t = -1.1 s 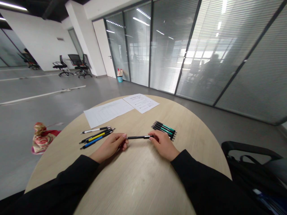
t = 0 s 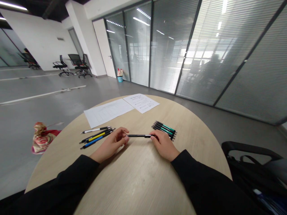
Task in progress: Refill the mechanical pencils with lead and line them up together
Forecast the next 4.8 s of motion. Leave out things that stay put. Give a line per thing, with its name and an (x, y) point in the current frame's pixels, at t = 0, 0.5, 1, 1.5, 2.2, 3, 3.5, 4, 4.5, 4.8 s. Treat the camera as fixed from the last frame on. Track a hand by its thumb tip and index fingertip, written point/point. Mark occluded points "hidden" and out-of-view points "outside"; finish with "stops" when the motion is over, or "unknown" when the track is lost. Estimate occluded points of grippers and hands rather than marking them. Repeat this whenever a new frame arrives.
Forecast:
left hand: (130, 137)/(129, 135) (130, 135)/(127, 143) (130, 136)/(128, 140) (130, 139)/(129, 136) (130, 135)/(127, 144) (130, 137)/(128, 140) stops

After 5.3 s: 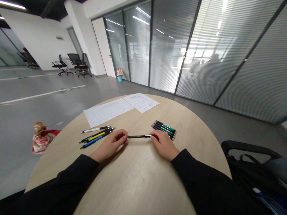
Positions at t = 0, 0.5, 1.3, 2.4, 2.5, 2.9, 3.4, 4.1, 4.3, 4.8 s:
left hand: (129, 137)/(128, 140) (129, 137)/(127, 140) (129, 136)/(128, 139) (126, 134)/(126, 134) (126, 134)/(125, 133) (126, 138)/(125, 139) (125, 140)/(128, 140) (129, 137)/(129, 137) (129, 137)/(130, 139) (129, 139)/(129, 139)

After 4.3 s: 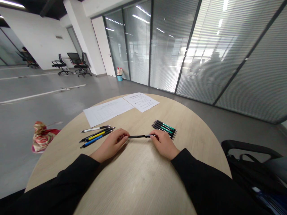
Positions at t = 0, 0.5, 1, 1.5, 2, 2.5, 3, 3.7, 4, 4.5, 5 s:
black pen barrel: (141, 137) (141, 136) (144, 133) (148, 130) (147, 130) (149, 128) (148, 129) (148, 130) (148, 129) (148, 130) (146, 131)
thin pen refill: hidden hidden (129, 134) (133, 132) (133, 131) (134, 128) (134, 130) (133, 131) (133, 130) (134, 130) (131, 133)
tiny metal spring: hidden hidden hidden (127, 134) (128, 137) (129, 140) (131, 143) stops
left hand: (129, 137)/(130, 138) (129, 138)/(128, 139) (127, 136)/(127, 138) (126, 135)/(125, 137) (125, 134)/(124, 137) (125, 137)/(125, 137) (129, 142)/(128, 143) (129, 142)/(128, 143) (130, 142)/(129, 143) (129, 143)/(128, 142) (128, 136)/(128, 134)
right hand: (152, 136)/(149, 138) (152, 136)/(149, 137) (155, 132)/(151, 133) (159, 130)/(155, 129) (158, 130)/(155, 130) (160, 129)/(156, 128) (159, 129)/(156, 129) stops

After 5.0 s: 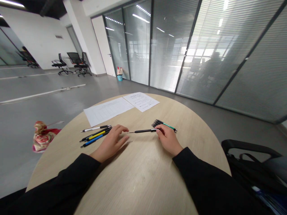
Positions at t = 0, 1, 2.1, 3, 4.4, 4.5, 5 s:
black pen barrel: (147, 131) (153, 124) (146, 135) stops
thin pen refill: (131, 133) (129, 128) (138, 148) (138, 147) (138, 147) (140, 148) (140, 151)
left hand: (128, 136)/(129, 133) (122, 130)/(122, 132) (131, 147)/(131, 149) (127, 136)/(126, 132) (133, 146)/(135, 144) (134, 148)/(137, 148) (135, 148)/(133, 153)
right hand: (158, 130)/(154, 130) (164, 126)/(160, 126) (154, 137)/(154, 139) stops

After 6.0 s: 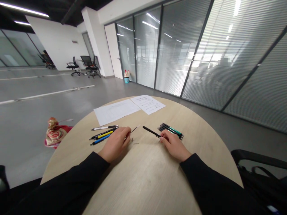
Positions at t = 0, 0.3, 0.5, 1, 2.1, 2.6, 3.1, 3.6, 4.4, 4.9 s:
black pen barrel: (152, 133) (152, 133) (152, 132) (152, 133) (149, 137) stops
thin pen refill: (134, 130) (134, 132) (135, 132) (135, 132) (135, 135) (136, 136) stops
left hand: (130, 135)/(130, 138) (131, 136)/(131, 140) (130, 137)/(130, 141) (130, 135)/(132, 139) (134, 139)/(136, 135) (133, 137)/(134, 139) stops

